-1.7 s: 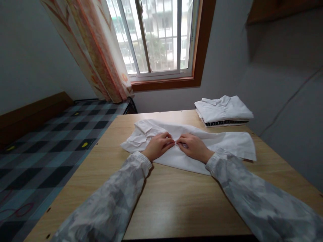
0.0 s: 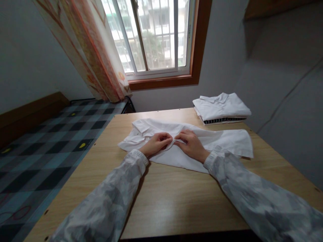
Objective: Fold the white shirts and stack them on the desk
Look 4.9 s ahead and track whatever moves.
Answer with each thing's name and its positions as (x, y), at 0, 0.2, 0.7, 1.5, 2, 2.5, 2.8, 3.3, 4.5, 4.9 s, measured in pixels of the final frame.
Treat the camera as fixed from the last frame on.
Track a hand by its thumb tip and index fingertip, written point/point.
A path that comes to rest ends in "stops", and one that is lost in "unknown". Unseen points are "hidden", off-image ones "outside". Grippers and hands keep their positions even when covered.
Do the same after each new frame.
white button-up shirt: (179, 145) (179, 145) (179, 145) (179, 145) (179, 146) (179, 146) (179, 146) (181, 145) (169, 141) (173, 138)
left hand: (175, 141)/(172, 144) (176, 141)/(173, 144) (175, 139)/(174, 141) (176, 140)/(173, 141) (176, 141)/(173, 144) (176, 140)/(173, 144) (172, 140)/(171, 141) (174, 145)/(173, 144) (160, 131)/(160, 131) (178, 140)/(175, 143)
right hand: (175, 141)/(175, 142) (177, 141)/(175, 141) (175, 141)/(176, 139) (174, 143)/(175, 143) (174, 143)/(175, 143) (174, 142)/(174, 142) (177, 139)/(175, 139) (184, 133)/(182, 131) (176, 138)/(177, 140) (177, 136)/(177, 138)

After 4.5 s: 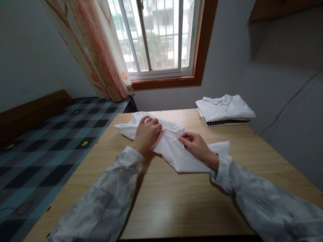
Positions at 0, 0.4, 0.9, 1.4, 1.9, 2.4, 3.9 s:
white button-up shirt: (171, 141) (175, 138) (176, 137) (172, 135) (167, 133) (165, 133) (163, 133)
left hand: (161, 131)/(161, 131) (180, 140)/(176, 143) (178, 141)/(180, 143) (169, 133)/(170, 134) (165, 140)/(169, 138) (176, 143)/(174, 145) (180, 141)/(180, 141)
right hand: (178, 138)/(179, 141) (179, 136)/(179, 139) (178, 138)/(180, 140) (192, 123)/(193, 125) (176, 147)/(179, 146) (177, 144)/(177, 146) (179, 139)/(182, 141)

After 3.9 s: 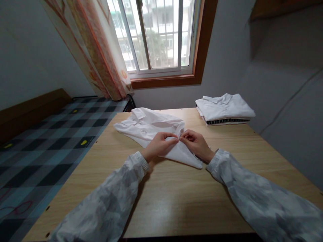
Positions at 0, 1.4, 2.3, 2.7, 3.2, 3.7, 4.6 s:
white button-up shirt: (163, 132) (170, 140) (150, 170) (158, 169) (158, 173) (148, 179) (138, 163)
left hand: (179, 140)/(179, 140) (158, 153)/(151, 158) (132, 125)/(130, 128) (155, 131)/(143, 132) (146, 132)/(147, 131) (137, 130)/(140, 127) (117, 119)/(116, 122)
right hand: (179, 138)/(181, 140) (205, 123)/(206, 125) (148, 128)/(145, 131) (161, 131)/(162, 128) (166, 123)/(171, 116) (163, 123)/(166, 121) (164, 130)/(169, 123)

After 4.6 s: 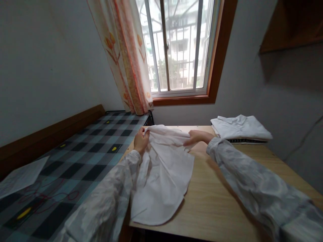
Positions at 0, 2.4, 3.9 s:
white button-up shirt: (163, 169) (158, 145) (152, 137)
left hand: (149, 130)/(147, 132) (159, 148)/(152, 136) (165, 140)/(162, 135)
right hand: (185, 143)/(189, 137) (171, 144)/(173, 138) unknown

